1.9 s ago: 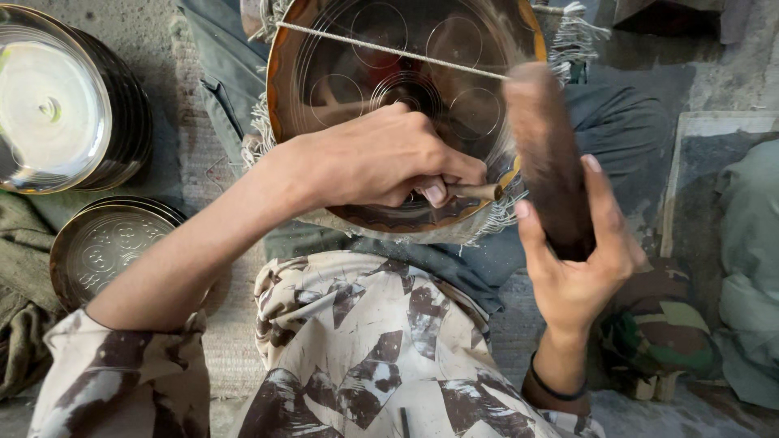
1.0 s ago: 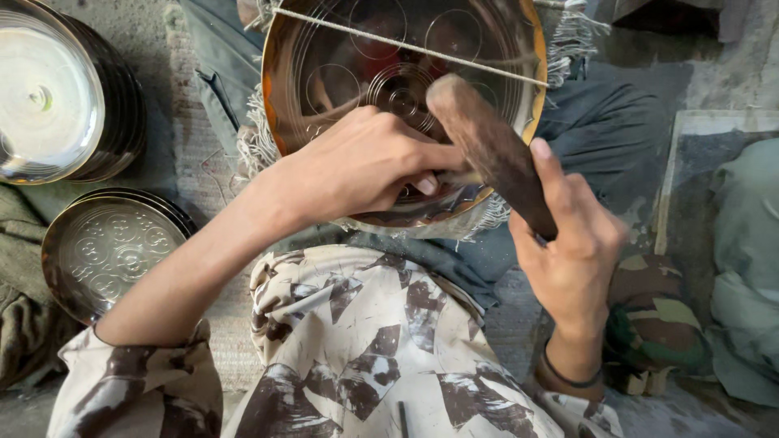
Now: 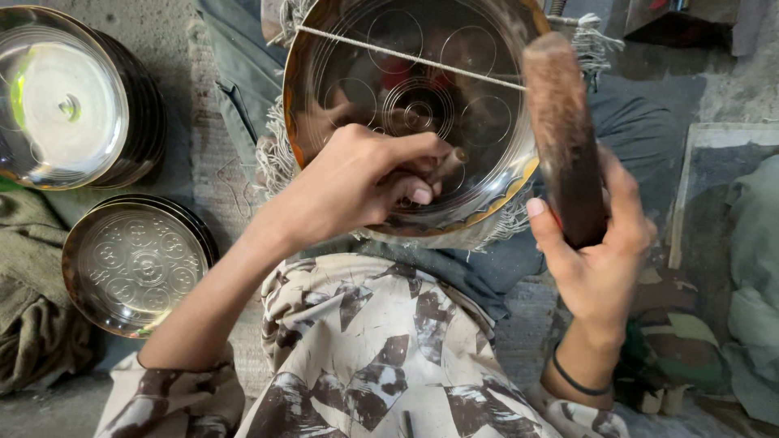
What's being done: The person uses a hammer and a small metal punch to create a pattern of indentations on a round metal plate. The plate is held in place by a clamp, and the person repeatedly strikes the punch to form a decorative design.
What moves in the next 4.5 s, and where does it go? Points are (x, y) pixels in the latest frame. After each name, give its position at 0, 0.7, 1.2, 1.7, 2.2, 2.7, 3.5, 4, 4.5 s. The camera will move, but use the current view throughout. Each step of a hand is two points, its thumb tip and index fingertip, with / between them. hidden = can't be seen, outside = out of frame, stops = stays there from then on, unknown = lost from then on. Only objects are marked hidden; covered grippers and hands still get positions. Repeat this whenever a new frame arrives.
wooden stick mallet: (565, 140) (506, 165) (468, 76) (415, 92) (413, 96) (413, 129) (599, 135) (533, 199) (507, 132)
small metal punch: (441, 167) (448, 178) (411, 151) (376, 158) (373, 160) (382, 169) (463, 168) (476, 191) (446, 165)
left hand: (424, 193)/(447, 156) (415, 200)/(454, 163) (394, 180)/(408, 146) (381, 181)/(372, 155) (382, 178)/(373, 158) (391, 181)/(385, 159) (442, 187)/(463, 160) (437, 193)/(483, 176) (412, 187)/(455, 157)
right hand: (531, 203)/(584, 153) (532, 212)/(553, 146) (520, 173)/(479, 94) (498, 134)/(427, 63) (480, 118)/(459, 37) (503, 128)/(421, 60) (524, 212)/(619, 167) (512, 235)/(608, 202) (531, 186)/(576, 117)

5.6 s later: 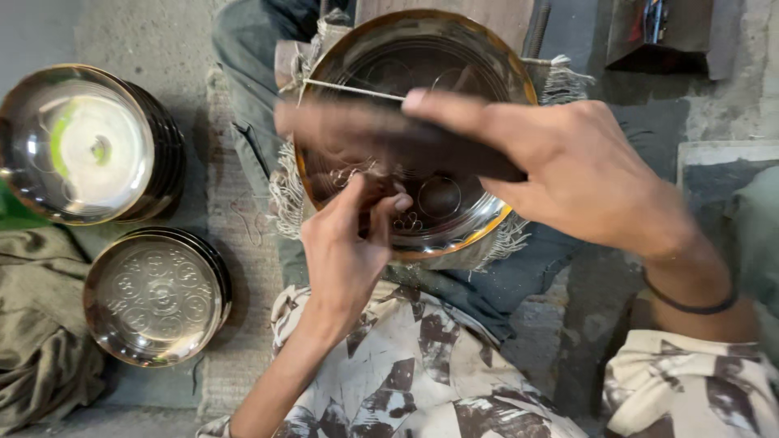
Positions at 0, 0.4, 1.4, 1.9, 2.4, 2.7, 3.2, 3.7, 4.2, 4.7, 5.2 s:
wooden stick mallet: (402, 136) (412, 100) (539, 127) (594, 189) (522, 195) (531, 163) (483, 96) (460, 97) (432, 115) (431, 145) (565, 105)
small metal punch: (377, 185) (380, 180) (405, 169) (480, 197) (477, 207) (469, 192) (436, 170) (415, 173) (402, 176) (405, 186) (446, 173)
left hand: (391, 195)/(382, 178) (393, 196)/(381, 191) (405, 189)/(418, 158) (432, 210)/(479, 188) (429, 211)/(499, 189) (413, 216)/(474, 177) (403, 208)/(432, 170) (408, 200)/(411, 176) (407, 192)/(401, 177) (405, 195)/(415, 176) (428, 198)/(440, 175)
right hand: (471, 173)/(425, 99) (473, 144)/(450, 46) (508, 191)/(555, 108) (540, 242)/(639, 201) (540, 236)/(587, 185) (551, 204)/(589, 173) (521, 172)/(491, 112) (505, 168)/(449, 101) (511, 121)/(496, 62) (502, 149)/(433, 84) (521, 163)/(510, 100)

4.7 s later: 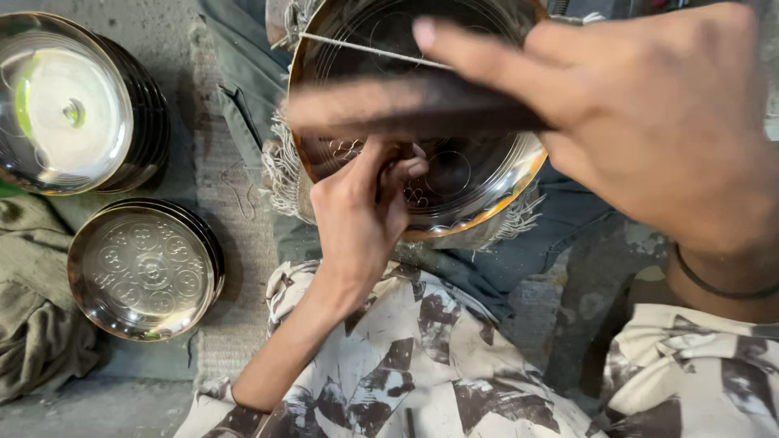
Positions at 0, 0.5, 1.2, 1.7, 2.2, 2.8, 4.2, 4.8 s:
wooden stick mallet: (416, 107) (565, 65) (686, 98) (697, 67) (467, 63) (607, 74) (656, 113) (573, 111)
small metal punch: (392, 155) (435, 141) (460, 107) (477, 103) (463, 123) (437, 134) (489, 141) (490, 152)
left hand: (392, 165)/(402, 144) (417, 168)/(429, 143) (447, 135)/(457, 104) (454, 131)/(460, 101) (449, 144)/(455, 113) (425, 159)/(437, 128) (440, 157)/(471, 127) (424, 162)/(489, 138)
right hand: (494, 114)/(418, 35) (515, 131)/(505, 58) (576, 188)/(706, 104) (593, 110)/(644, 92) (538, 115)/(507, 40) (545, 138)/(626, 62) (562, 194)/(641, 145) (569, 176)/(646, 133)

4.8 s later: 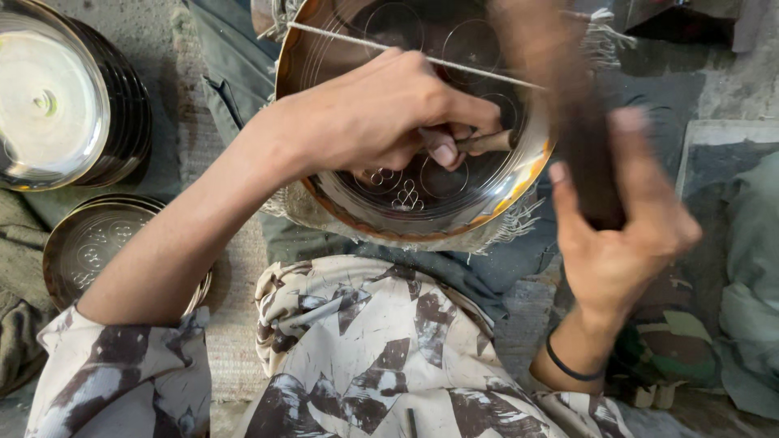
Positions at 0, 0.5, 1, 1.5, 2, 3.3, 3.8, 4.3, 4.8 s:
wooden stick mallet: (566, 103) (621, 72) (450, 46) (378, 43) (451, 39) (432, 78) (474, 80) (584, 63) (515, 70)
small metal punch: (482, 144) (460, 121) (416, 109) (390, 114) (398, 119) (416, 122) (443, 127) (466, 124) (461, 134)
left hand: (416, 153)/(482, 128) (434, 141)/(453, 111) (394, 142)/(410, 108) (389, 140)/(391, 118) (400, 145)/(399, 133) (409, 134)/(416, 110) (408, 158)/(434, 126) (439, 152)/(455, 118) (418, 161)/(455, 127)
right hand: (561, 169)/(639, 126) (559, 135)/(587, 72) (538, 115)/(470, 40) (507, 110)/(419, 28) (530, 97)/(431, 15) (562, 115)/(486, 31) (569, 141)/(565, 71) (554, 137)/(551, 64) (559, 112)/(594, 54)

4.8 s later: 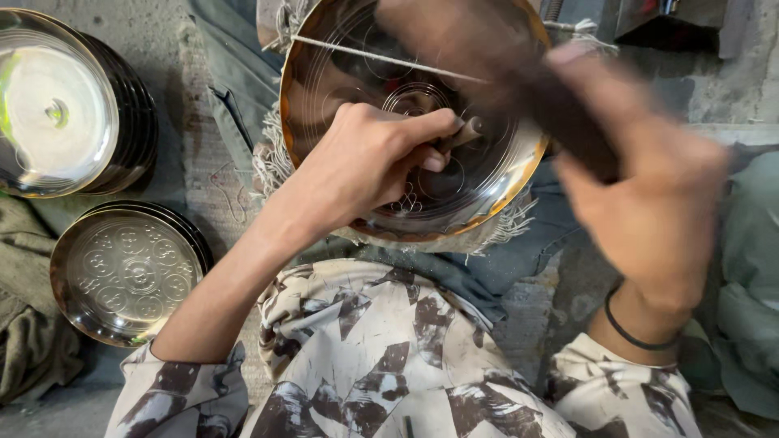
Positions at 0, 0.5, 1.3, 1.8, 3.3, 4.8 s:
wooden stick mallet: (505, 75) (651, 75) (639, 149) (536, 196) (497, 56) (674, 256)
small metal punch: (456, 137) (368, 89) (474, 167) (470, 188) (398, 151) (485, 205)
left hand: (415, 164)/(450, 131) (364, 111)/(374, 89) (412, 184)/(474, 155) (427, 188)/(498, 168) (400, 170)/(391, 137) (454, 200)/(485, 190)
right hand: (549, 115)/(579, 58) (557, 128)/(611, 122) (549, 199)/(588, 174) (553, 205)/(604, 171) (569, 113)/(525, 15) (567, 231)/(680, 240)

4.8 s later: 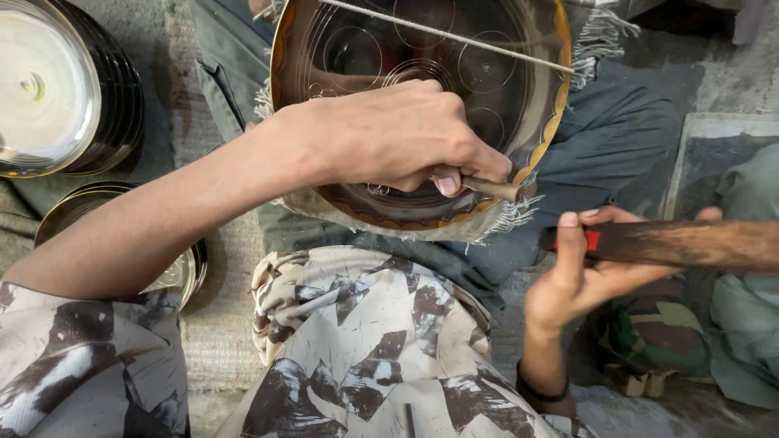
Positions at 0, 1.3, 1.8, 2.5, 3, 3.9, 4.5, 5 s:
wooden stick mallet: (676, 243) (531, 129) (427, 53) (380, 63) (551, 75) (529, 102) (696, 195) (597, 195)
small metal punch: (487, 187) (454, 139) (412, 124) (384, 141) (425, 126) (443, 134) (485, 160) (483, 176)
left hand: (455, 182)/(488, 171) (426, 163)/(452, 129) (400, 154)/(408, 124) (394, 165)/(385, 132) (422, 151)/(429, 110) (413, 172)/(442, 130) (426, 179)/(476, 149) (437, 184)/(476, 164)
right hand: (568, 217)/(682, 226) (575, 171)/(571, 90) (494, 78)/outside (526, 106)/(414, 52) (525, 143)/(590, 60) (601, 160)/(607, 97) (613, 194)/outside (577, 199)/(705, 177)

